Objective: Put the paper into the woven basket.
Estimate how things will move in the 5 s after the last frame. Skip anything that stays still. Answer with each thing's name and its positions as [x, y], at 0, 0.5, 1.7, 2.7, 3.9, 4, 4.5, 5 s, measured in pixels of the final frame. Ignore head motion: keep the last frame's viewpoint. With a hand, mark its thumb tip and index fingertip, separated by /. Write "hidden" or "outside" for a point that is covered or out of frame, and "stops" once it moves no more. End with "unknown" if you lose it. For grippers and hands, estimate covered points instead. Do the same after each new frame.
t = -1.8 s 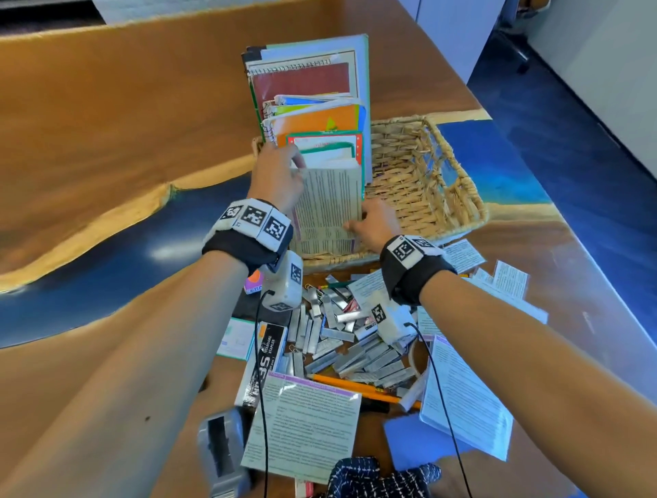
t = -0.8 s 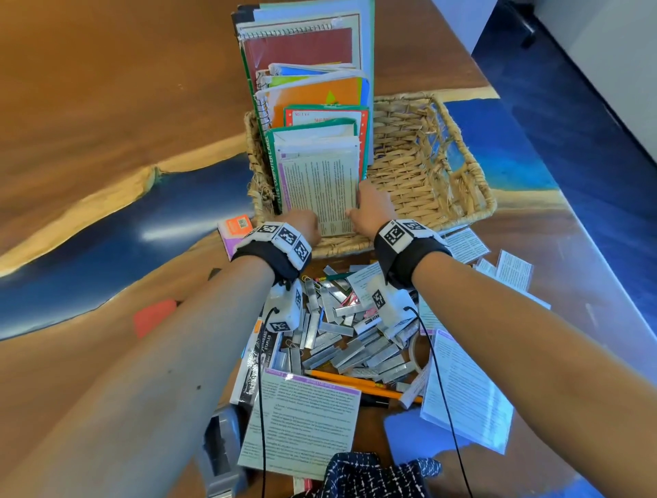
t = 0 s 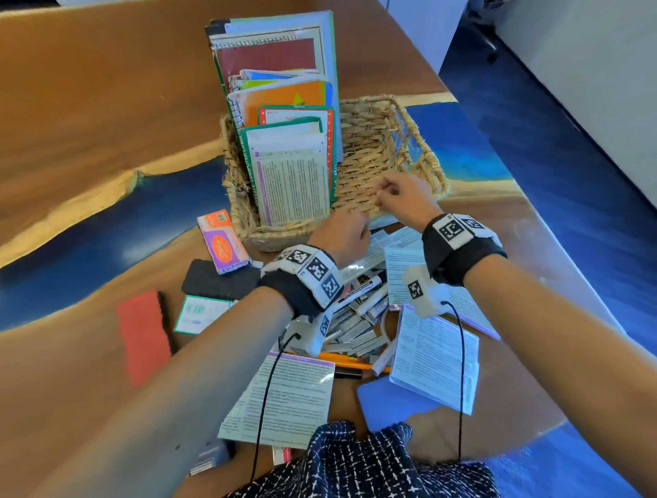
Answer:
laminated text card with purple stripe: [436, 357] [436, 357] [296, 175] [290, 184] [297, 190] [297, 190] [297, 190] hidden
laminated text card with purple stripe: [402, 269] [402, 269] [402, 269] [402, 269] [402, 269] [451, 265] [411, 199] [299, 180]
left hand: [364, 227]/[361, 237] [413, 327]/[395, 319] [290, 170]/[285, 177] [294, 218]/[295, 225] [402, 266]/[385, 247] [397, 256]/[389, 243] [369, 165]/[347, 175] [286, 193]/[286, 209]
right hand: [381, 193]/[376, 199] [397, 235]/[380, 212] [318, 172]/[315, 167] [323, 184]/[329, 179] [427, 250]/[414, 239] [425, 253]/[408, 234] [399, 187]/[416, 193] [324, 176]/[332, 186]

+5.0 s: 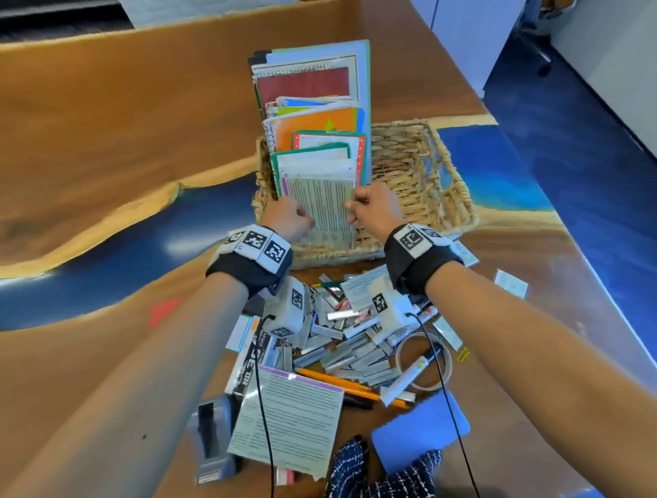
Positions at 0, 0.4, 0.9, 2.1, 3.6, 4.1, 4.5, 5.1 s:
laminated text card with purple stripe: [287, 422] [287, 422] [287, 422] [285, 429] [315, 210] stops
laminated text card with purple stripe: [518, 331] [518, 331] [518, 331] [518, 331] [518, 331] [518, 331] [518, 331] [524, 347]
left hand: [311, 217]/[310, 232] [325, 247]/[317, 251] [323, 244]/[315, 249] [294, 267]/[304, 244] [321, 242]/[318, 247] [322, 243]/[319, 245] [358, 230]/[353, 239] [438, 261]/[430, 222]
right hand: [349, 202]/[356, 213] [349, 208]/[345, 207] [343, 220]/[340, 225] [297, 388]/[307, 375] [347, 219]/[351, 225] [353, 213]/[349, 217] [433, 206]/[424, 203] [497, 348]/[532, 296]

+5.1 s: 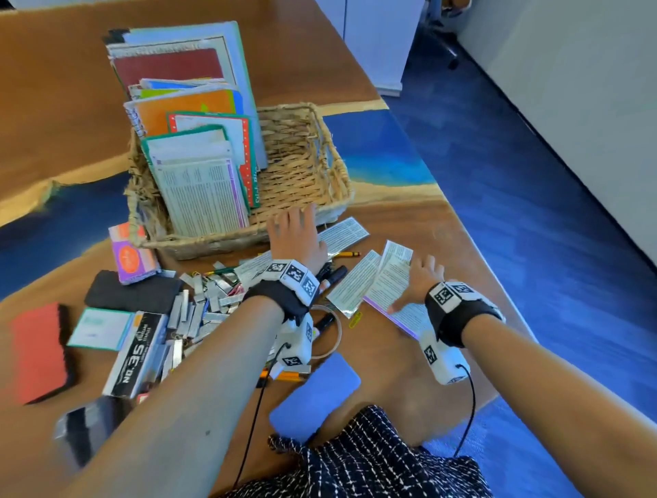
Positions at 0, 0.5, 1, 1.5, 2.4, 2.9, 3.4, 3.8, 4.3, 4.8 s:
laminated text card with purple stripe: [400, 305] [400, 307] [403, 314] [383, 284] [198, 196] [206, 200] [208, 202] [205, 193] [198, 190] [198, 190]
narrow laminated text slip: [253, 269] [253, 269] [253, 269] [253, 269] [253, 269] [253, 269] [253, 269] [253, 269] [259, 271] [219, 217]
left hand: [322, 236]/[311, 200] [323, 239]/[311, 201] [361, 305]/[357, 284] [353, 251]/[358, 254] [154, 152]/[140, 150] [181, 190]/[142, 155] [180, 191]/[137, 154] [200, 196]/[179, 169] [234, 209]/[227, 235] [164, 184]/[182, 203]
right hand: [386, 311]/[417, 261] [390, 315]/[418, 270] [385, 318]/[417, 277] [377, 275]/[398, 261] [230, 188]/[230, 192] [219, 164]/[242, 164] [218, 193]/[233, 171] [245, 208]/[249, 216] [278, 276]/[259, 246] [240, 211]/[240, 213]

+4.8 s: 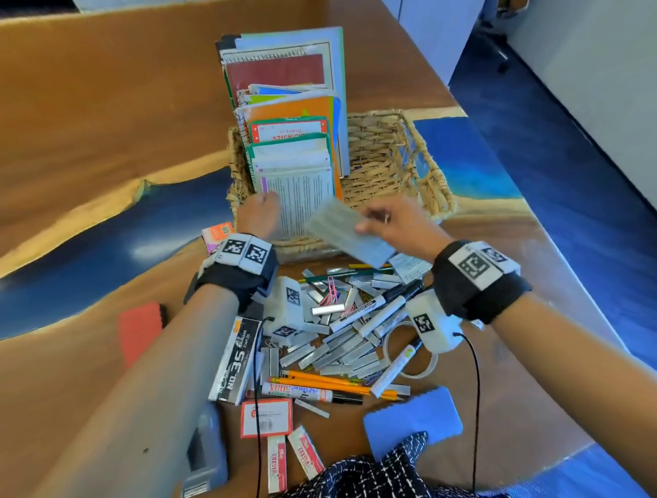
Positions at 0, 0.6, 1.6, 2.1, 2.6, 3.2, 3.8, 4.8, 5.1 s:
narrow laminated text slip: [349, 232] [310, 209] [311, 195] stops
narrow laminated text slip: [410, 266] [410, 266] [410, 266] [410, 266] [452, 243] [372, 169] [276, 198] [269, 195] [269, 195]
left hand: [270, 191]/[281, 209] [288, 230]/[282, 244] [292, 233]/[294, 236] [294, 237]/[285, 243] [294, 240]/[291, 242] [293, 238]/[293, 242] [290, 233]/[286, 240] [289, 235]/[291, 238] [291, 233]/[292, 237]
right hand: [355, 223]/[352, 225] [300, 212]/[307, 226] [328, 214]/[316, 212] [474, 237]/[489, 231] [433, 241]/[441, 242] [385, 157]/[387, 141] [293, 195]/[293, 201] [461, 285]/[473, 290] [451, 285]/[475, 294]

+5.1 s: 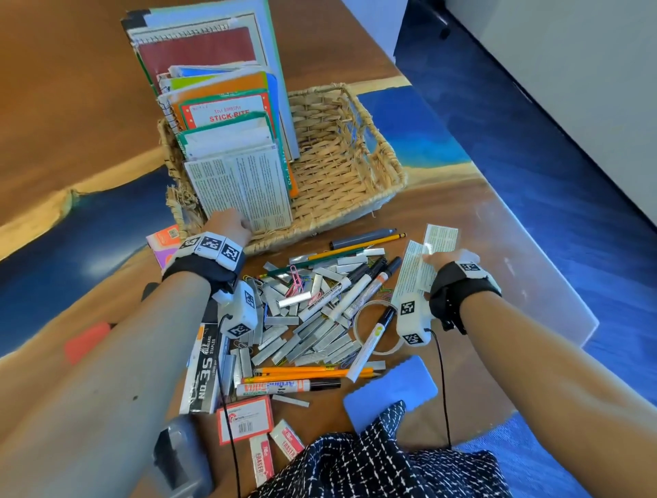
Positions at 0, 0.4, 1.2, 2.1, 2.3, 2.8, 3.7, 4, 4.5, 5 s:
narrow laminated text slip: [439, 246] [415, 196] [255, 185] [249, 192] [249, 192] [249, 192] [249, 192] hidden hidden hidden
narrow laminated text slip: [413, 273] [413, 273] [413, 273] [413, 273] [417, 280] [405, 284] [277, 155] [222, 172] [219, 195] [228, 194]
right hand: [415, 255]/[437, 261] [437, 186]/[434, 182] [250, 196]/[242, 208] [415, 240]/[429, 246] [402, 272]/[441, 282] [390, 265]/[432, 272] [289, 147]/[303, 152] [244, 165]/[248, 173] [243, 194]/[244, 190] [249, 196]/[250, 199]

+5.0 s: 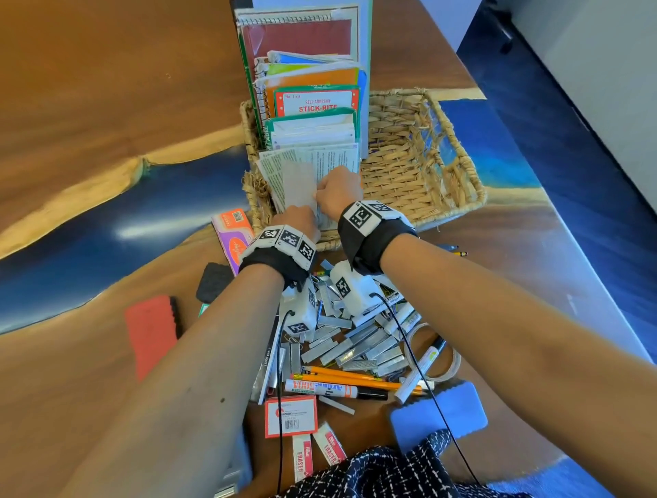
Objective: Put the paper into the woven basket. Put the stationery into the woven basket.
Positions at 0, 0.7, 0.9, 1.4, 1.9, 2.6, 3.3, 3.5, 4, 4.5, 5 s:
narrow laminated text slip: [299, 186] [287, 176] stops
blue whiteboard eraser: [438, 416] [438, 416] [438, 416] [437, 421] [427, 398] [333, 214] [335, 214] [334, 216] [332, 219] [338, 220] [339, 220]
left hand: [308, 224]/[306, 227] [307, 221]/[305, 226] [306, 216]/[303, 226] [308, 214]/[304, 227] [309, 215]/[304, 228] [309, 228]/[304, 237] [323, 224]/[306, 235] [326, 223]/[309, 236] [326, 239]/[305, 210] [323, 220]/[297, 203] [311, 211]/[293, 209]
right hand: [320, 191]/[319, 195] [354, 183]/[350, 193] [419, 218]/[417, 227] [441, 405]/[433, 381] [453, 420]/[428, 366] [343, 207]/[353, 212] [343, 232]/[330, 203] [343, 236]/[331, 205] [332, 233]/[343, 206] [344, 215]/[359, 203] [345, 205]/[368, 206]

